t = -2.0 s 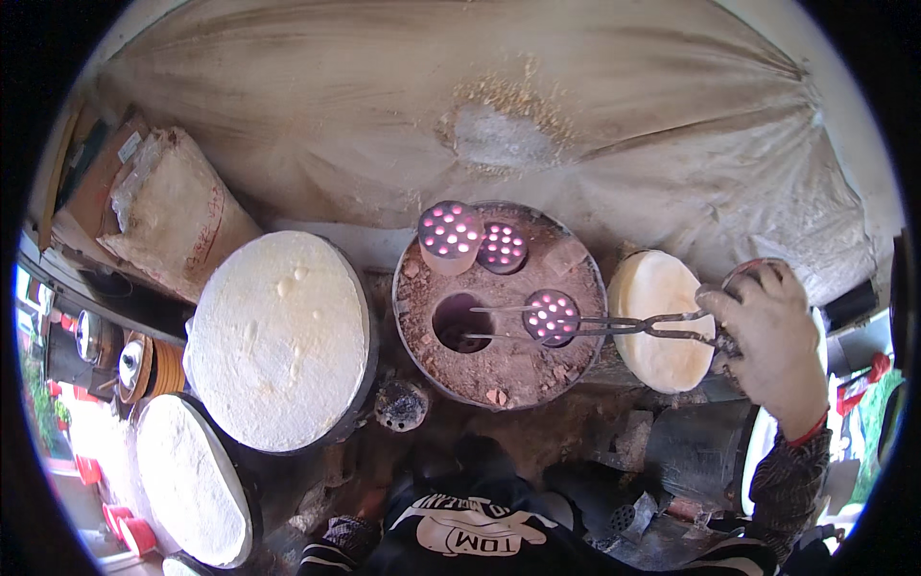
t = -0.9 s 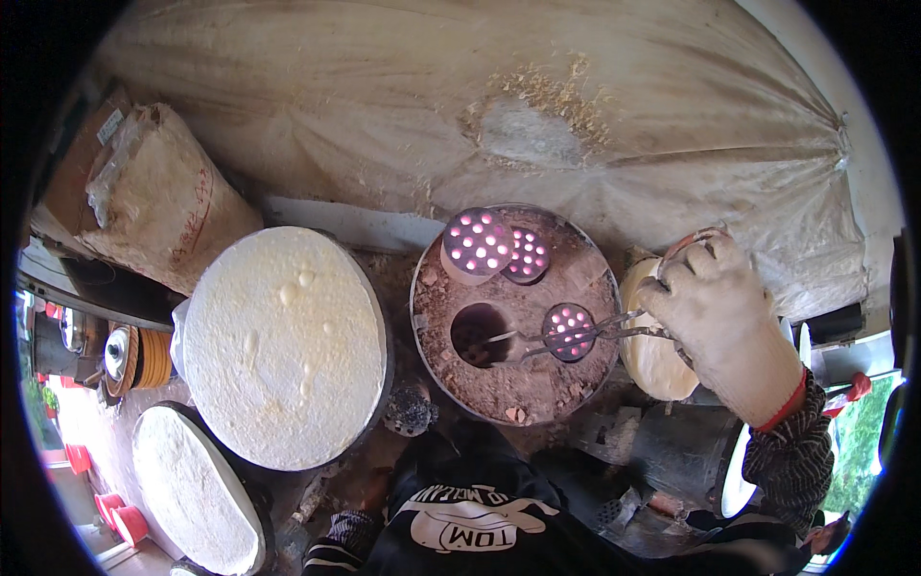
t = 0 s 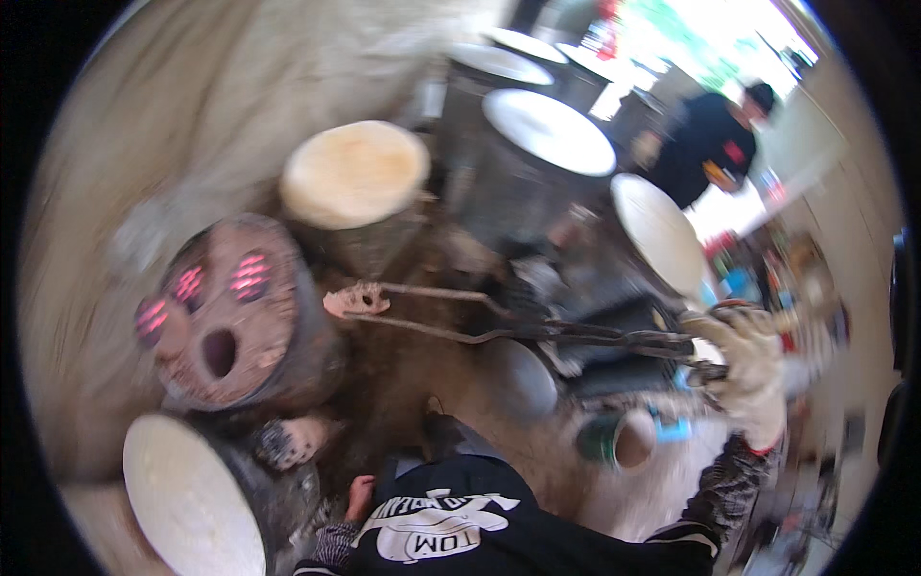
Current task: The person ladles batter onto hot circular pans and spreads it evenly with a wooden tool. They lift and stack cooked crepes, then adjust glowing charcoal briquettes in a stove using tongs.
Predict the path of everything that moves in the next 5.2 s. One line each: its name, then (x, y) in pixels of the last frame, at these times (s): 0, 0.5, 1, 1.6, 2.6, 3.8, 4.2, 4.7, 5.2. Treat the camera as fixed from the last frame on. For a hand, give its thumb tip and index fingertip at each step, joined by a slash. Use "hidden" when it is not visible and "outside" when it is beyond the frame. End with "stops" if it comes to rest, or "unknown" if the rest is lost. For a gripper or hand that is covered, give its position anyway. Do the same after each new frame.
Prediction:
long metal tongs: (540, 328) (664, 474) (638, 474) (402, 261) (111, 221) (160, 247) (161, 296) (188, 328) (180, 326)
glowing honeycomb briquette: (158, 324) (158, 324) (158, 324) (158, 324) (158, 324) (201, 341) (214, 353) (234, 356) (232, 359)
spent briquette fragment: (354, 301) (607, 424) hidden hidden hidden hidden hidden hidden hidden
left hand: (372, 481)/(371, 477) (414, 476)/(414, 467) (440, 491)/(435, 484) (404, 499)/(403, 496) (387, 462)/(383, 458) (384, 468)/(383, 465) (386, 468)/(383, 466) (390, 479)/(388, 475) (386, 481)/(386, 476)
right hand: (688, 367)/(695, 317) (676, 519)/(689, 505) (645, 519)/(649, 514) (489, 275)/(460, 212) (137, 88)/(105, 108) (172, 116)/(144, 136) (148, 185)/(139, 192) (171, 251)/(163, 239) (166, 244)/(159, 243)

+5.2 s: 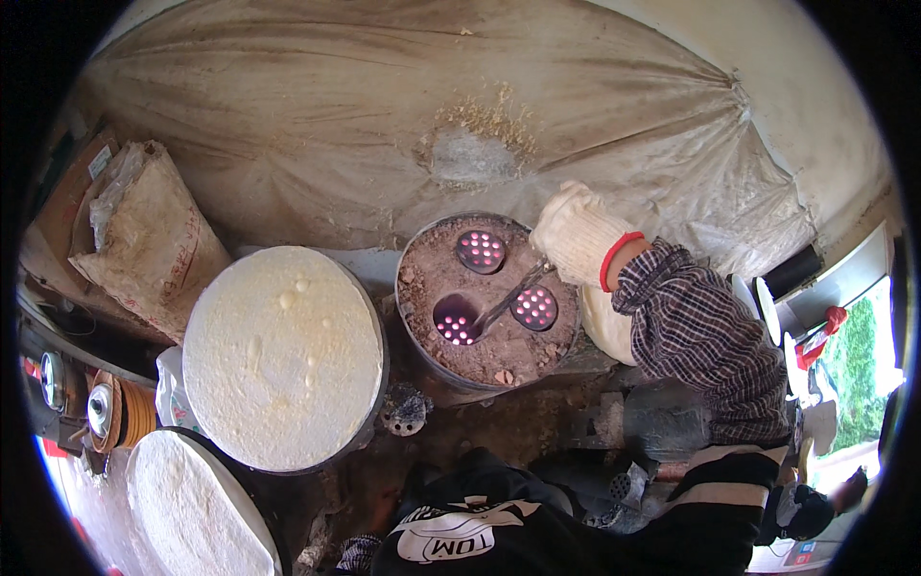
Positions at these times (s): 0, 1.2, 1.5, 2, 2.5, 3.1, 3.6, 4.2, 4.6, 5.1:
long metal tongs: (511, 297) (679, 322) (641, 274) (658, 253) (625, 191) (541, 150) (688, 212) (648, 303) (640, 301) (629, 302)
glowing honeycomb briquette: (534, 307) (534, 307) (534, 307) (549, 301) (495, 252) (444, 248) (455, 245) stops
left hand: (399, 491)/(399, 487) (401, 471)/(401, 468) (402, 478)/(401, 474) (411, 475)/(413, 476) (409, 474)/(412, 474) (407, 480)/(412, 478) (406, 467)/(409, 465) (409, 472)/(410, 468) (420, 469)/(420, 467) (412, 469)/(413, 466)
right hand: (577, 250)/(569, 239) (749, 339)/(744, 314) (720, 251)/(706, 235) (746, 212)/(726, 198) (736, 179)/(704, 139) (660, 111)/(617, 80) (804, 250)/(785, 191) (726, 323)/(715, 283) (710, 317)/(699, 279) (706, 319)/(695, 284)

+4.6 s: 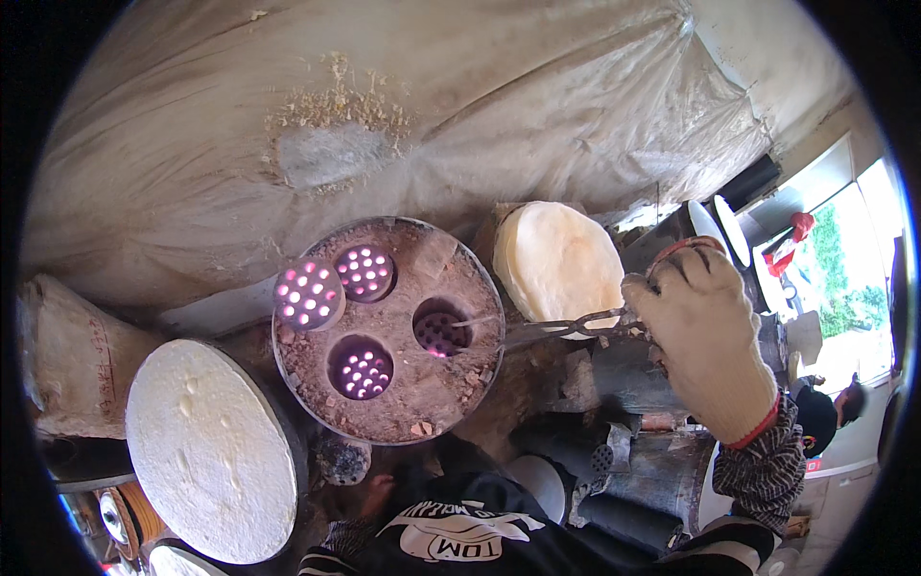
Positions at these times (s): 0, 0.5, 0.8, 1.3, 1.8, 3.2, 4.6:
long metal tongs: (558, 328) (542, 335) (539, 335) (481, 319) (513, 310) (534, 307) (691, 496)
spent briquette fragment: (440, 333) (440, 333) (440, 333) (440, 333) (442, 333) (447, 334) (576, 382)
left hand: (391, 481)/(391, 478) (384, 484)/(384, 479) (381, 480)/(382, 476) (375, 482)/(378, 474) (389, 483)/(390, 478) (396, 473)/(399, 471) (401, 472)/(400, 461)
right hand: (666, 335)/(646, 287) (660, 343)/(640, 299) (641, 328)/(629, 296) (547, 270)/(554, 246) (618, 257)/(618, 243) (630, 269)/(629, 259) (733, 547)/(746, 529)

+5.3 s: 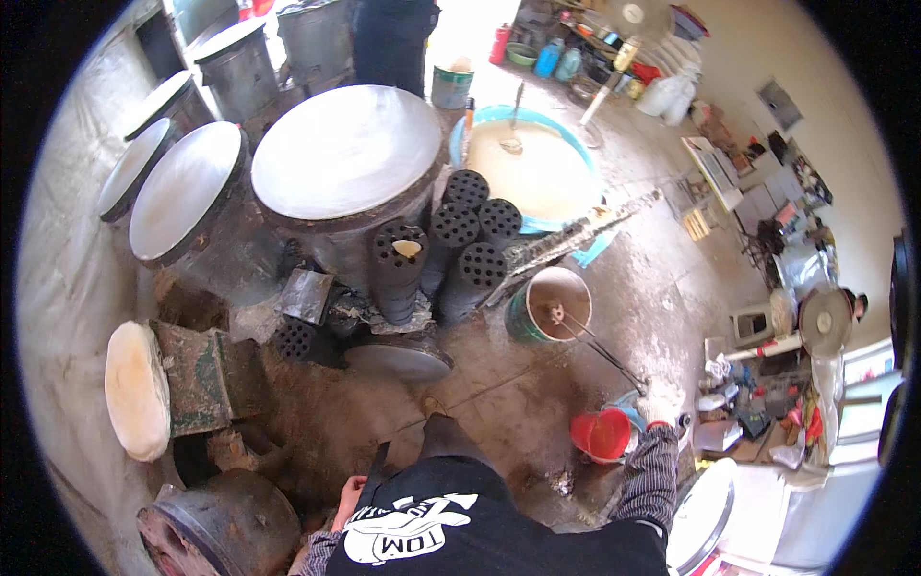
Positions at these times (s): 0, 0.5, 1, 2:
long metal tongs: (604, 354) (295, 393) (114, 493) (112, 539)
left hand: (370, 485)/(365, 480) (365, 489)/(361, 484) (375, 524)/(374, 522) (360, 508)/(365, 507)
right hand: (645, 398)/(650, 385) (463, 404)/(410, 356) (83, 435)/(66, 448) unknown

